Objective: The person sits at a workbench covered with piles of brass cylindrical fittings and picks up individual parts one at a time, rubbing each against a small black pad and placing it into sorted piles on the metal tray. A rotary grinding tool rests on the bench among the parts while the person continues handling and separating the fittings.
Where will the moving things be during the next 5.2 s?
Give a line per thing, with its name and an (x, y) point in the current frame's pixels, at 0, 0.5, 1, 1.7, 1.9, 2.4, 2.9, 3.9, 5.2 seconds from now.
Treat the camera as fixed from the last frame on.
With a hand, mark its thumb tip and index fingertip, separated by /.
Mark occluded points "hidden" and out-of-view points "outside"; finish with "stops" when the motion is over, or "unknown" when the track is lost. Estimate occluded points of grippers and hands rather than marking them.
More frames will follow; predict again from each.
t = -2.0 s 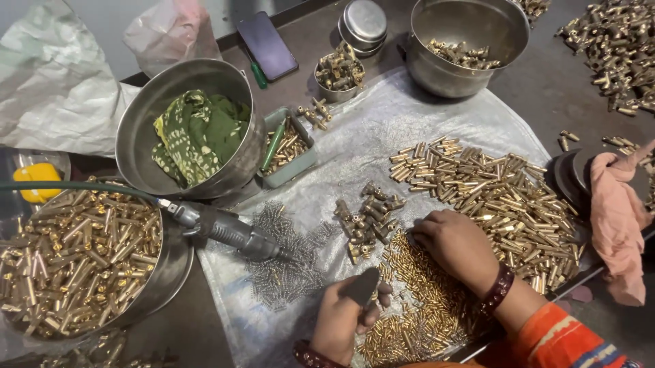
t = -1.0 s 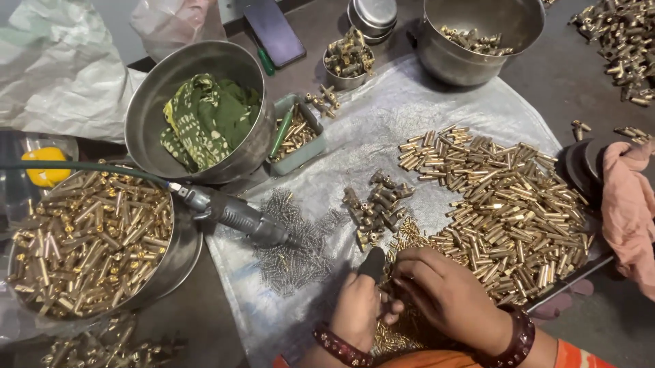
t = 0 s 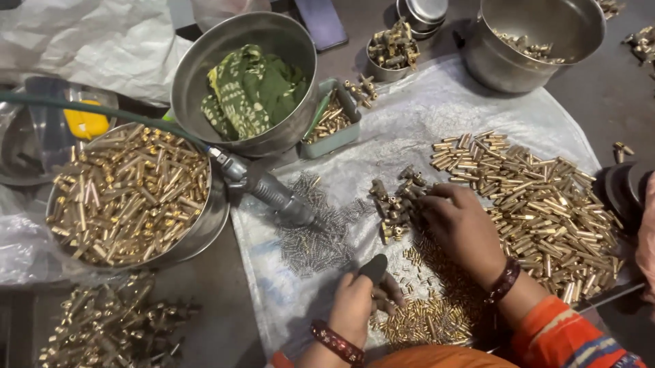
brass fitting with flange: hidden (397, 251) (377, 267) (392, 281) (395, 281) (395, 273) (406, 288) (385, 281) hidden
left hand: (379, 270)/(390, 286) (396, 284)/(403, 265) (392, 281)/(395, 270) (410, 292)/(414, 282) (407, 292)/(408, 281) (396, 293)/(404, 274) (419, 301)/(421, 292) (372, 252)/(394, 278) (388, 274)/(402, 275)
right hand: (426, 216)/(423, 200) (420, 246)/(414, 229) (410, 251)/(408, 239) (428, 242)/(428, 226) (468, 178)/(479, 169) (423, 266)/(416, 256) (418, 278)/(409, 278) (409, 273)/(404, 262) (600, 177)/(583, 159)

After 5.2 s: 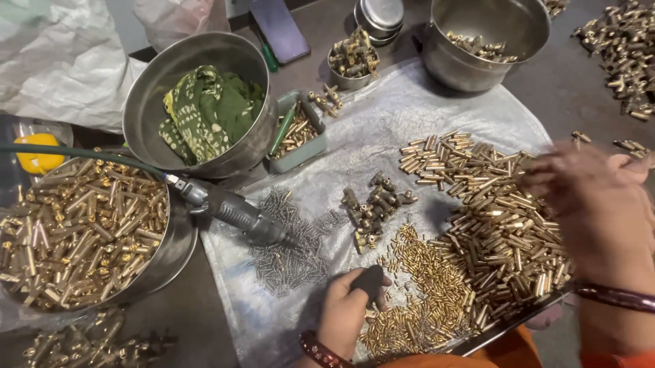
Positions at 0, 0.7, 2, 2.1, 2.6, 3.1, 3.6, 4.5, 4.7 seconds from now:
brass fitting with flange: hidden hidden (375, 290) (377, 289) (388, 291) (387, 302) (397, 305) (367, 307) (370, 307)
left hand: (373, 285)/(388, 284) (377, 287)/(377, 262) (393, 297)/(395, 287) (394, 297)/(395, 286) (394, 307)/(396, 288) (399, 312)/(402, 295) (392, 295)/(402, 301) (360, 269)/(370, 282) (365, 273)/(376, 286)
right hand: (567, 173)/(549, 156) (413, 238)/(404, 223) (453, 186)/(456, 174) (447, 185)/(452, 173) (407, 276)/(400, 269) (404, 283)/(400, 281) (406, 277)/(400, 266) (392, 300)/(386, 285) (393, 301)/(391, 286)

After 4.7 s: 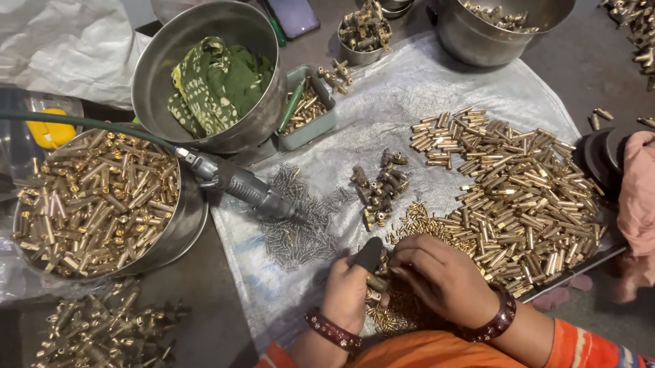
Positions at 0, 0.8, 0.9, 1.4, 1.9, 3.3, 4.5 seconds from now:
brass fitting with flange: (377, 281) (373, 300) (348, 299) hidden hidden hidden hidden
brass fitting with flange: hidden hidden hidden hidden (413, 180) (394, 272) (375, 261)
left hand: (372, 248)/(382, 261) (363, 275)/(372, 278) (333, 288)/(342, 278) (255, 294)/(259, 257) (389, 261)/(397, 242) (395, 291)/(399, 265) (375, 281)/(391, 255)
right hand: (401, 273)/(398, 258) (394, 291)/(397, 280) (398, 288)/(401, 278) (396, 180)/(396, 168) (415, 188)/(414, 175) (420, 275)/(412, 259) (428, 275)/(427, 257)

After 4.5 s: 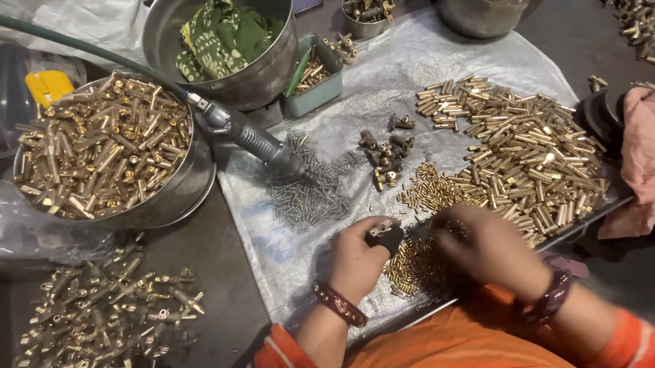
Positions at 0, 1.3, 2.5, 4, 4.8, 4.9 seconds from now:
brass fitting with flange: hidden hidden hidden hidden (370, 209) (384, 218)
left hand: (382, 248)/(397, 221) (437, 287)/(438, 288) (372, 233)/(388, 232) (366, 218)/(373, 209) (377, 221)/(379, 204) (391, 230)/(394, 208)
right hand: (437, 237)/(434, 220) (386, 215)/(377, 204) (392, 242)/(390, 233) (407, 228)/(401, 216) (403, 218)/(398, 201) (407, 217)/(402, 201)

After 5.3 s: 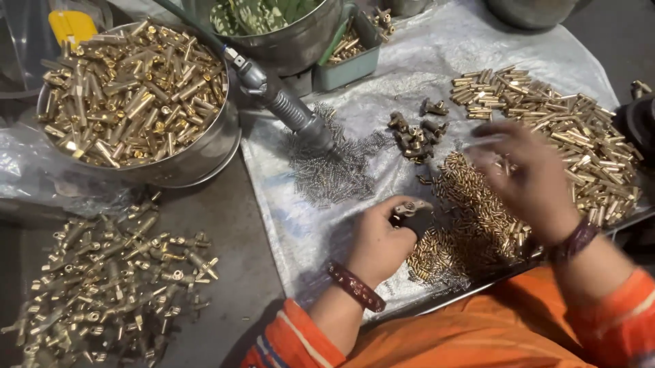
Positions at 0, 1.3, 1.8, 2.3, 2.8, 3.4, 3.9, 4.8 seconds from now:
brass fitting with flange: (407, 210) (415, 214) (398, 216) (389, 214) (392, 213) hidden hidden hidden
left hand: (410, 228)/(422, 204) (428, 225)/(426, 216) (397, 195)/(417, 207) (379, 184)/(404, 214) (382, 191)/(394, 207) (394, 199)/(404, 216) (409, 212)/(409, 201) (416, 223)/(416, 216)
right hand: (469, 163)/(473, 159) (432, 198)/(422, 189) (493, 148)/(489, 133) (427, 212)/(420, 199) (418, 224)/(405, 207) (436, 144)/(437, 135) (437, 178)/(437, 163) (425, 172)/(424, 159)

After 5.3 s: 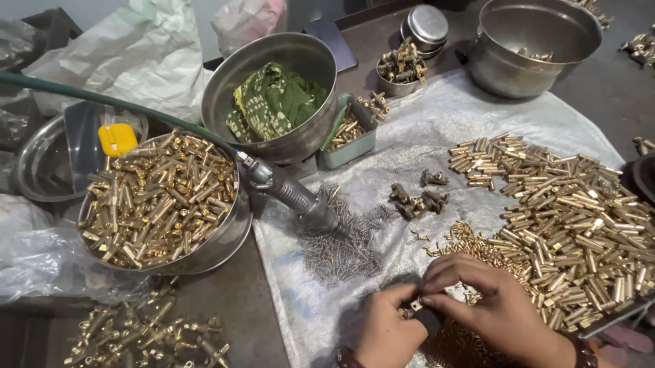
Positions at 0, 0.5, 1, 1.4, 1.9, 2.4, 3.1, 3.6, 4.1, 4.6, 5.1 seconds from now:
brass fitting with flange: (412, 307) (405, 295) (409, 290) (418, 301) (408, 302) (398, 304) (401, 303) hidden hidden hidden hidden
brass fitting with flange: hidden hidden hidden hidden hidden hidden hidden hidden hidden (493, 228) (392, 275)
left hand: (434, 313)/(431, 293) (418, 307)/(425, 289) (423, 302)/(419, 288) (432, 312)/(434, 295) (411, 284)/(423, 294) (395, 275)/(413, 296) (395, 274)/(411, 293) (407, 282)/(423, 290) (417, 292)/(429, 312) (206, 345)/(190, 320) (401, 291)/(404, 272)
right hand: (432, 304)/(428, 292) (528, 214)/(519, 200) (470, 236)/(462, 219) (435, 287)/(427, 272) (458, 255)/(451, 242) (444, 286)/(438, 266) (423, 315)/(417, 298) (431, 318)/(424, 297) (396, 208)/(399, 186) (493, 234)/(490, 225) (424, 247)/(415, 233)

